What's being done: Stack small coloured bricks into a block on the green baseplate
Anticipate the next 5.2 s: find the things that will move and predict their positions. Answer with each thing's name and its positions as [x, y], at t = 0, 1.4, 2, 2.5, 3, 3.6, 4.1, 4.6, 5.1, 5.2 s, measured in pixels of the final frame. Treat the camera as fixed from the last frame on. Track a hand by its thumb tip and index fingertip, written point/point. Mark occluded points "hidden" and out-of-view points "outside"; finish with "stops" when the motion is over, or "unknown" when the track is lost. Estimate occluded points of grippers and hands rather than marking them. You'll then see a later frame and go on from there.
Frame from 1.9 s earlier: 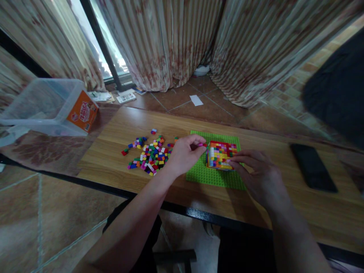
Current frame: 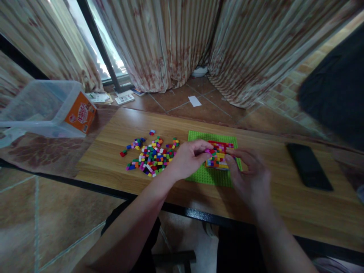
magenta brick: [208, 151] [202, 146] [202, 146] [207, 151] [213, 157] [201, 145] stops
red brick: hidden hidden hidden hidden [218, 154] [239, 152] [231, 157] [224, 161] [230, 160] [231, 160]
left hand: [211, 155]/[214, 152] [206, 149]/[208, 147] [205, 150]/[208, 147] [211, 154]/[213, 151] [215, 160]/[219, 153] [205, 148]/[206, 145] [208, 149]/[207, 149] stops
right hand: [226, 157]/[224, 155] [229, 161]/[228, 161] [227, 159]/[228, 161] [228, 158]/[227, 160] [219, 159]/[215, 157] [243, 154]/[239, 153] [231, 160]/[229, 160] [226, 163]/[224, 163] [229, 163]/[229, 163] [229, 163]/[229, 164]

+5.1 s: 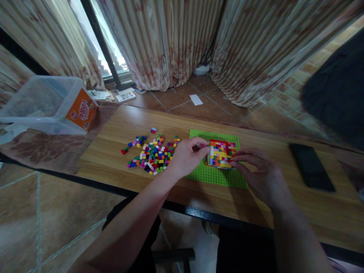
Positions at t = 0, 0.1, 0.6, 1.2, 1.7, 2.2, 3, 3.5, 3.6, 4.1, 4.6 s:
magenta brick: [203, 145] [203, 145] [203, 145] [203, 145] [205, 147] [208, 150] [244, 151] [237, 159] [237, 158] [244, 157] [238, 158]
left hand: [210, 149]/[210, 148] [210, 149]/[210, 149] [210, 149]/[210, 148] [209, 149]/[209, 148] [210, 151]/[211, 150] [213, 154]/[215, 150] [217, 158]/[221, 155] [224, 167]/[228, 165] [225, 167]/[228, 165] [223, 166]/[227, 164] [220, 166]/[228, 164]
right hand: [231, 162]/[231, 163] [231, 162]/[230, 163] [233, 162]/[232, 163] [231, 162]/[230, 163] [229, 162]/[227, 166] [232, 161]/[232, 160] [240, 154]/[239, 151] [238, 162]/[237, 160] [239, 161]/[238, 159] [244, 158]/[242, 158] [241, 159]/[238, 159]

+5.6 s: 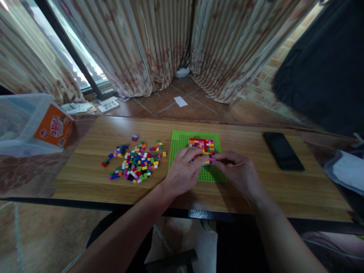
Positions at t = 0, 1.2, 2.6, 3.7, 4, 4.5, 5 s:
yellow brick: hidden hidden hidden [198, 154] [202, 156] [216, 151] [212, 153]
left hand: [201, 164]/[209, 159] [202, 166]/[210, 158] [157, 144]/[163, 143] [198, 158]/[200, 153] [203, 158]/[206, 155] [187, 149]/[191, 145] [186, 149]/[190, 146]
right hand: [211, 161]/[211, 160] [211, 156]/[212, 156] [220, 148]/[220, 155] [205, 156]/[203, 153] [203, 157]/[200, 154] [217, 152]/[216, 152] [211, 154]/[210, 156]

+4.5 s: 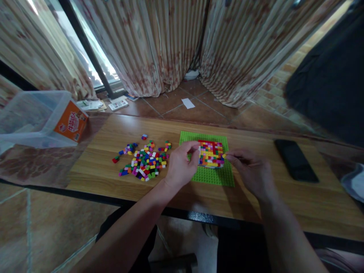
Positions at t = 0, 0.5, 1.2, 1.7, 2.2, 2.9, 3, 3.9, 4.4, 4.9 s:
pink brick: hidden hidden hidden hidden hidden hidden hidden [170, 159] [198, 146] [198, 154]
left hand: [196, 151]/[201, 147] [195, 151]/[199, 148] [195, 151]/[200, 149] [195, 151]/[200, 150] [192, 149]/[196, 147] [160, 128]/[162, 126] [159, 128]/[161, 126] [171, 139]/[173, 137] [201, 150]/[202, 149] [204, 160]/[201, 161]
right hand: [227, 156]/[225, 156] [220, 157]/[218, 159] [218, 159]/[218, 158] [219, 155]/[221, 157] [216, 155]/[221, 160] [184, 174]/[182, 175] [175, 176]/[171, 174] [172, 161]/[170, 160] [199, 150]/[199, 147] [200, 154]/[195, 155]

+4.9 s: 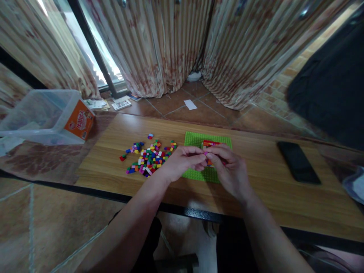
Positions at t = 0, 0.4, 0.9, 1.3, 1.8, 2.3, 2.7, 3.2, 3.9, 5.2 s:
pink brick: [205, 153] [219, 147] [217, 159] [217, 159] [218, 159] hidden hidden hidden hidden hidden
orange brick: hidden hidden hidden hidden hidden [213, 153] [212, 156] [220, 153] [216, 159] [215, 160]
left hand: [211, 158]/[207, 160] [205, 151]/[202, 153] [201, 153]/[201, 153] [201, 154]/[202, 155] [203, 154]/[204, 154] [209, 158]/[212, 153] [209, 159]/[213, 157] [203, 154]/[208, 152] [203, 153]/[205, 154] [211, 159]/[213, 158]
right hand: [207, 153]/[201, 154] [220, 150]/[215, 150] [220, 160]/[216, 162] [218, 159]/[217, 161] [219, 159]/[217, 163] [216, 158]/[213, 154] [214, 157]/[209, 157] [220, 156]/[216, 155] [216, 159]/[214, 161] [218, 161]/[214, 161]

